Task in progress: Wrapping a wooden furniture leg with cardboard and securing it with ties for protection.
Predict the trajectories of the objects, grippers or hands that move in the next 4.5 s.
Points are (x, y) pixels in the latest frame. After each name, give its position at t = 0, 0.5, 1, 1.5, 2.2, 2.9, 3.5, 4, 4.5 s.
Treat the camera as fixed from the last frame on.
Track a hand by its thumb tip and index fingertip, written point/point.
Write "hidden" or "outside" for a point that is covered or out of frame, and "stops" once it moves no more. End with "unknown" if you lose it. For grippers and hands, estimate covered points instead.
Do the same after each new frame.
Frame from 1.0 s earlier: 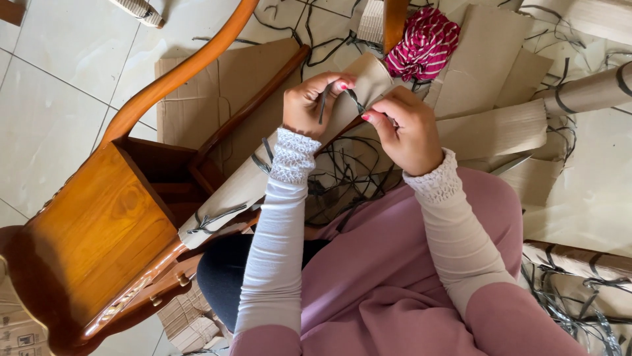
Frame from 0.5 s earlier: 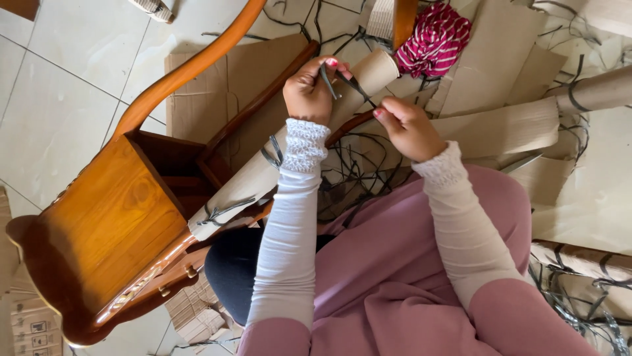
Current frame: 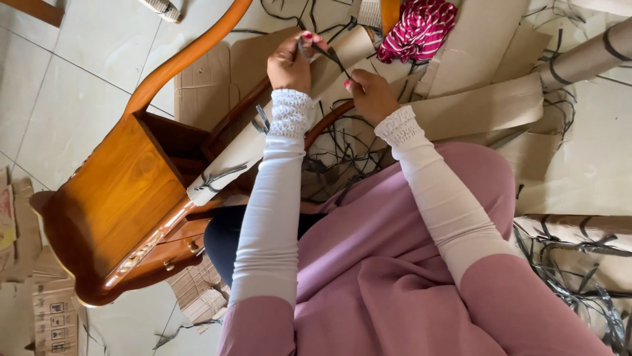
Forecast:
dark gray plastic tie strip: (334, 58) (343, 64) (351, 61) (335, 51) (342, 52) (342, 60) (343, 60) hidden hidden
left hand: (309, 39)/(316, 37) (338, 47)/(342, 50) (346, 66)/(346, 62) (336, 59)/(338, 67) (337, 74)/(325, 40) (340, 67)/(340, 60) (340, 67)/(337, 65) (335, 93)/(342, 98) (350, 203)/(350, 194)
right hand: (352, 82)/(366, 90) (347, 96)/(360, 107) (366, 65)/(358, 77) (343, 57)/(338, 51) (348, 59)/(346, 55) (347, 70)/(345, 71) (348, 72)/(347, 66) (358, 84)/(359, 89) (361, 151)/(360, 152)

